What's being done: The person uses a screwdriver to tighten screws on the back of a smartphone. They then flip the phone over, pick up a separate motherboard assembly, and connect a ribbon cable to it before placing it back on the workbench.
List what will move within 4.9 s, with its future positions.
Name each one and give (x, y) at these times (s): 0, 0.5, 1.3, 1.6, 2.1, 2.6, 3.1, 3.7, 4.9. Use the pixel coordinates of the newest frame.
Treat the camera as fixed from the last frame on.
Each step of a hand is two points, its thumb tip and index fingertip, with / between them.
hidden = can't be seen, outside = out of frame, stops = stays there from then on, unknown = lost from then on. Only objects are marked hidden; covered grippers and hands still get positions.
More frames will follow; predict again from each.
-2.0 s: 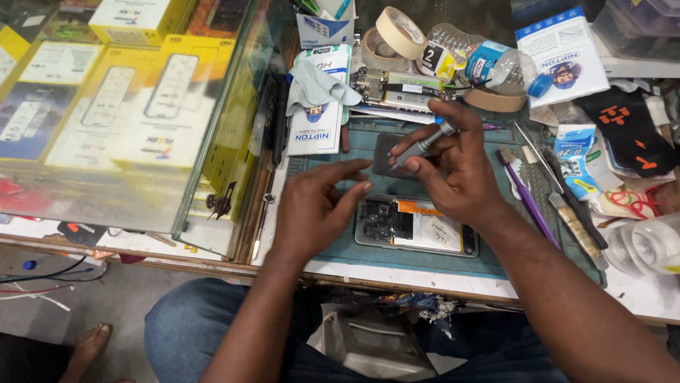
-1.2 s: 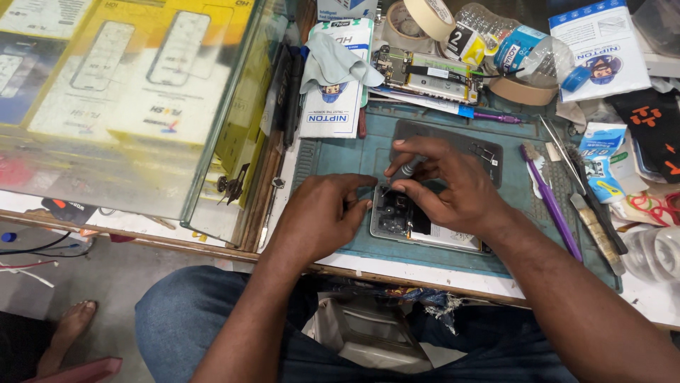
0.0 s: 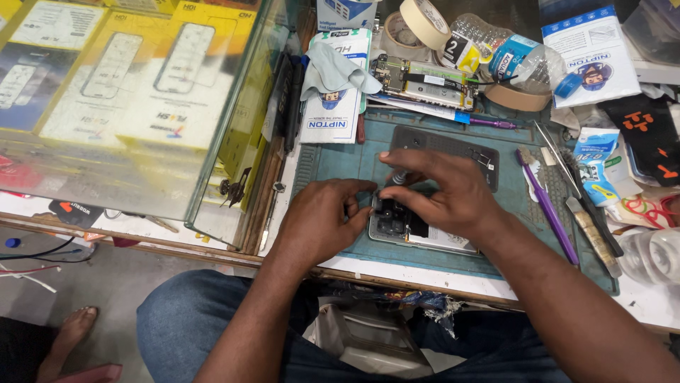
grey precision screwdriver: (396, 179) (399, 179) (405, 177) (402, 175) (399, 173) (473, 112) (468, 119) (464, 124) (479, 115)
right hand: (386, 197)/(381, 155) (393, 194)/(380, 153) (389, 192)/(386, 151) (390, 197)/(386, 146) (393, 193)/(386, 146) (459, 121)/(481, 71) (457, 120)/(479, 75) (453, 124)/(471, 84) (465, 116)/(490, 76)

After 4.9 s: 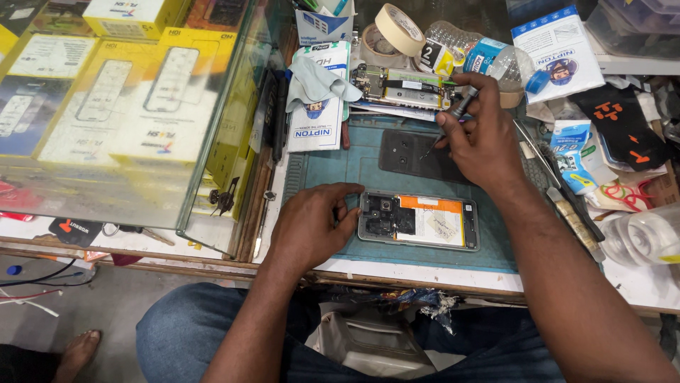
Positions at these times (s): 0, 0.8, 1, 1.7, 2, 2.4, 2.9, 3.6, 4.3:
grey precision screwdriver: (454, 115) (408, 154) (408, 156) (403, 158) (399, 160) (385, 201) (375, 213) (372, 215) (369, 220)
left hand: (355, 216)/(360, 189) (374, 201)/(368, 195) (373, 199)/(369, 196) (370, 198)/(369, 195) (371, 198)/(369, 193) (354, 219)/(357, 195) (349, 219)/(350, 207) (353, 221)/(351, 204) (355, 219)/(351, 204)
right hand: (441, 117)/(461, 78) (400, 172)/(405, 127) (398, 173)/(403, 130) (397, 173)/(400, 127) (398, 174)/(397, 121) (385, 218)/(370, 166) (376, 231)/(355, 190) (370, 242)/(351, 197) (373, 241)/(349, 200)

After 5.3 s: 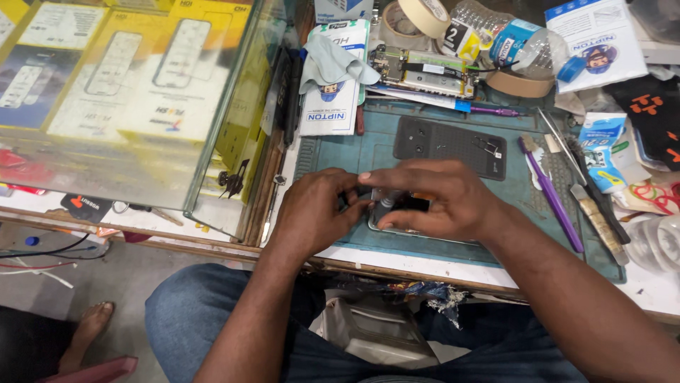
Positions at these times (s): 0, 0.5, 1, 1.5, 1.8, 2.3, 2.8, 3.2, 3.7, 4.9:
grey precision screwdriver: (384, 204) (379, 209) (381, 210) (382, 204) (472, 101) (470, 108) (465, 109) (421, 148) (423, 147) (395, 180)
left hand: (364, 209)/(358, 195) (367, 206)/(355, 197) (368, 208)/(356, 197) (368, 208)/(361, 191) (369, 210)/(373, 185) (367, 209)/(372, 185) (366, 210)/(371, 185) (387, 202)/(386, 181) (389, 194)/(384, 186) (364, 212)/(365, 189)
right hand: (385, 227)/(368, 182) (381, 229)/(362, 182) (382, 229)/(357, 181) (384, 222)/(368, 178) (455, 117)/(471, 60) (457, 116)/(470, 68) (449, 119)/(465, 67) (411, 162)/(416, 111) (413, 163)/(419, 109) (386, 202)/(378, 153)

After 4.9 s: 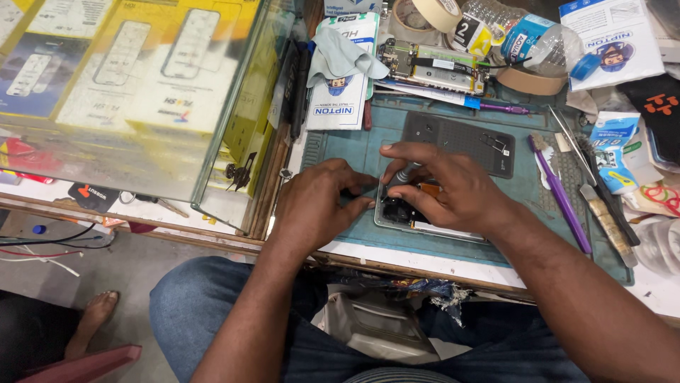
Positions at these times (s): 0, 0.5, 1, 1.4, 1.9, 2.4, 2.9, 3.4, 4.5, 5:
grey precision screwdriver: (402, 177) (397, 185) (400, 179) (397, 179) (398, 180) (399, 180) (482, 100) (478, 103) (483, 102) (479, 107)
right hand: (392, 198)/(385, 149) (387, 205)/(371, 160) (390, 197)/(376, 144) (389, 201)/(374, 148) (391, 201)/(376, 152) (392, 192)/(382, 146) (463, 110)/(479, 63) (462, 113)/(476, 69) (464, 107)/(482, 67) (463, 107)/(483, 68)

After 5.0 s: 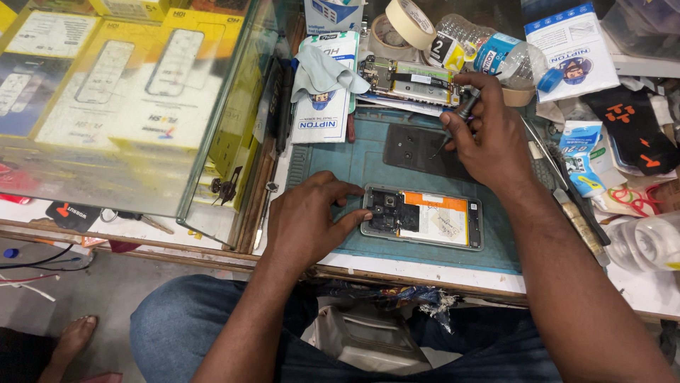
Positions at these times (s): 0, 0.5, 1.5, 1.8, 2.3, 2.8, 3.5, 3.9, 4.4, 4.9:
grey precision screwdriver: (459, 115) (456, 121) (415, 156) (415, 157) (409, 163) (408, 165) (426, 159) (491, 127) (438, 165) (418, 175)
left hand: (367, 220)/(356, 196) (363, 198)/(359, 187) (373, 201)/(364, 190) (372, 200)/(367, 190) (373, 202)/(370, 195) (375, 200)/(373, 193) (363, 209)/(362, 186) (365, 209)/(360, 188) (382, 251)/(378, 165) (372, 238)/(371, 164)
right hand: (444, 116)/(461, 78) (443, 123)/(461, 78) (403, 172)/(413, 111) (404, 174)/(409, 115) (397, 179)/(401, 123) (396, 180)/(398, 127) (415, 173)/(420, 135) (476, 136)/(495, 102) (424, 180)/(425, 145) (406, 191)/(403, 154)

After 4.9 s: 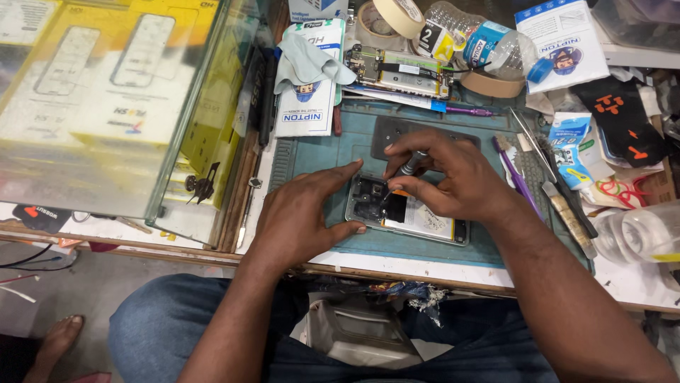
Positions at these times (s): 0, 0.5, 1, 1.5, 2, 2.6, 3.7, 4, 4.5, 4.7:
grey precision screwdriver: (407, 170) (401, 177) (398, 172) (399, 175) (396, 172) (404, 172) (479, 104) (456, 112) (454, 116) (420, 144)
left hand: (360, 235)/(359, 159) (362, 234)/(359, 166) (363, 234)/(353, 172) (364, 232)/(360, 173) (366, 233)/(362, 173) (366, 232)/(362, 174) (364, 232)/(360, 177) (364, 234)/(358, 177) (368, 234)/(360, 175) (362, 205)/(357, 184)
right hand: (395, 187)/(392, 148) (388, 199)/(382, 157) (391, 192)/(369, 142) (385, 200)/(379, 153) (385, 201)/(379, 151) (387, 195)/(379, 146) (453, 114)/(476, 65) (438, 125)/(452, 78) (433, 124)/(449, 77) (408, 159)/(412, 108)

